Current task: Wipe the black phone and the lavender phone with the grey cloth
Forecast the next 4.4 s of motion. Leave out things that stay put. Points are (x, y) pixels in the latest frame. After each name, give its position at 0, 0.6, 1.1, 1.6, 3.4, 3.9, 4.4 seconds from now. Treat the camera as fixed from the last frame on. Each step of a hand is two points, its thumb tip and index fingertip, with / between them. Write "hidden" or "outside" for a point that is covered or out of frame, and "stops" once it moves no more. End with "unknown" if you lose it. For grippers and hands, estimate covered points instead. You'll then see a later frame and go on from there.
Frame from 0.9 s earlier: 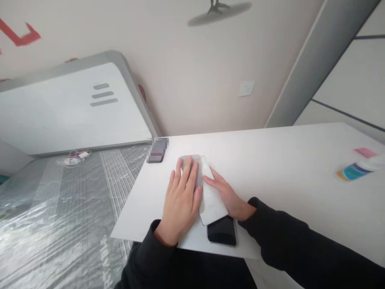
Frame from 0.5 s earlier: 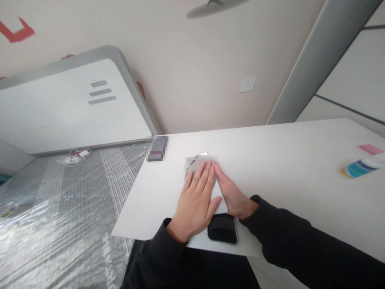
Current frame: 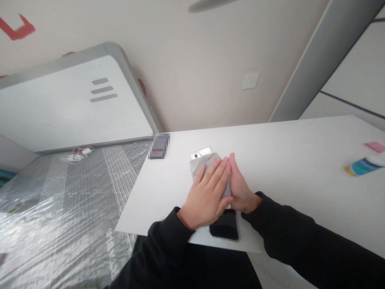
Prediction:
black phone with silver back: (212, 178) (217, 174) (218, 174) (220, 172) hidden (234, 202) (239, 175)
grey cloth: (209, 175) (203, 157) (208, 158) (204, 151) (249, 204) (229, 195) (259, 225)
left hand: (229, 195)/(225, 161) (225, 175)/(220, 147) (229, 184)/(234, 158) (219, 154)/(216, 134) (249, 202)/(236, 159) (238, 207)/(231, 157) (266, 232)/(253, 177)
right hand: (226, 151)/(205, 166) (235, 143)/(208, 154) (230, 146)/(204, 156) (220, 149)/(206, 152) unknown

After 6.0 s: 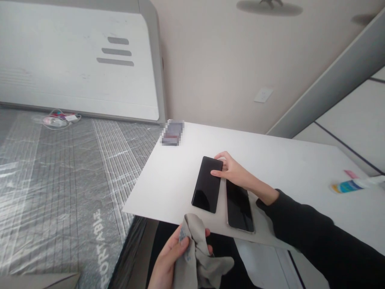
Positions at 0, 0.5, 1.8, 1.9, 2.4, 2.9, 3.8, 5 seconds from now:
lavender phone: (239, 204) (239, 204) (285, 262) (281, 262) (242, 259) (244, 247) (238, 218) (282, 272)
clear phone case: (239, 204) (239, 204) (282, 261) (278, 262) (241, 260) (242, 248) (241, 219) (291, 249)
grey cloth: (199, 255) (205, 233) (306, 195) stops
left hand: (189, 236)/(196, 225) (200, 219)/(203, 208) (261, 247)/(280, 233) (255, 244)/(277, 234) (234, 246)/(249, 243) (232, 230)/(252, 234) (206, 215)/(234, 194) outside/(262, 216)
right hand: (211, 170)/(214, 159) (218, 176)/(213, 168) (303, 240)/(285, 240) (303, 248)/(277, 238) (259, 263)/(234, 250) (263, 266)/(236, 253) (275, 242)/(239, 206) (314, 265)/(277, 263)

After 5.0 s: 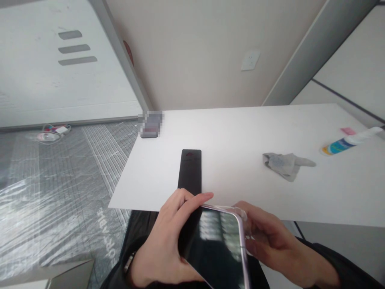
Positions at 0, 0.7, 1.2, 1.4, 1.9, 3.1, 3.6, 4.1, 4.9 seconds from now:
lavender phone: (214, 247) (164, 194) (200, 224) (195, 224) (217, 205) (216, 205) (219, 211) (225, 221) (210, 201)
clear phone case: (232, 225) (222, 179) (220, 169) stops
grey cloth: (286, 165) (286, 165) (286, 165) (283, 161) (264, 197) (221, 199) (216, 187) (218, 181) (209, 232)
left hand: (225, 277)/(213, 197) (155, 182)/(184, 181) (199, 219)/(208, 207) (198, 213)/(209, 197) (199, 177)/(221, 171) (203, 180)/(228, 180) (209, 181)/(230, 183) (212, 183)/(239, 189) (194, 174)/(223, 176)
right hand: (243, 238)/(221, 238) (229, 157)/(223, 154) (291, 150)/(285, 146) (282, 157)/(280, 154) (275, 185)/(266, 193) (232, 195)/(218, 197) (224, 191)/(212, 192) (227, 188)/(212, 189) (226, 239)/(210, 240)

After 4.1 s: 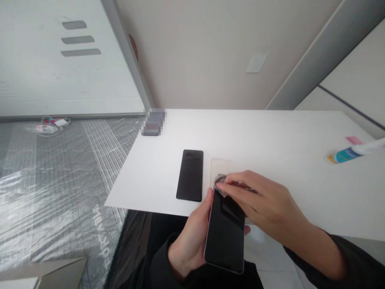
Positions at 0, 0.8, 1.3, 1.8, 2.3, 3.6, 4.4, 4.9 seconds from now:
lavender phone: (226, 227) (211, 205) (215, 213) (216, 227) (211, 215) (214, 214) (209, 210) (205, 208)
grey cloth: (221, 185) (210, 238) (205, 246) (217, 189) (206, 238) (197, 240) (196, 238) (218, 188)
left hand: (213, 187)/(242, 194) (196, 176)/(226, 179) (201, 180)/(230, 184) (206, 188)/(237, 198) (198, 184)/(225, 185) (202, 183)/(228, 181) (197, 181)/(224, 181) (192, 180)/(218, 179)
right hand: (231, 193)/(214, 193) (228, 248)/(210, 247) (231, 265)/(211, 259) (236, 223)/(210, 212) (243, 266)/(213, 249) (222, 259)/(204, 251) (222, 251)/(203, 242) (224, 224)/(208, 215)

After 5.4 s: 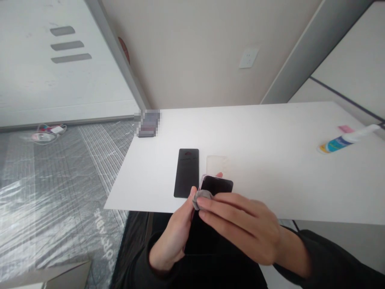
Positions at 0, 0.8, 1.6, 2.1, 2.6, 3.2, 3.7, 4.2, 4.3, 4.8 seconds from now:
lavender phone: (204, 206) (208, 209) (205, 203) (205, 226) (207, 223) (208, 220) (208, 219) (207, 226) (207, 223) (213, 238)
grey cloth: (202, 200) (199, 219) (201, 228) (229, 198) (217, 193) (196, 232) (189, 252) (213, 201) (201, 225) (226, 188)
right hand: (223, 213)/(204, 205) (211, 226)/(198, 222) (215, 238)/(200, 233) (236, 197)/(222, 202) (228, 207)/(210, 206) (214, 247)/(195, 243) (209, 264)/(191, 259) (222, 222)/(204, 214) (212, 242)/(196, 237) (235, 188)/(220, 188)

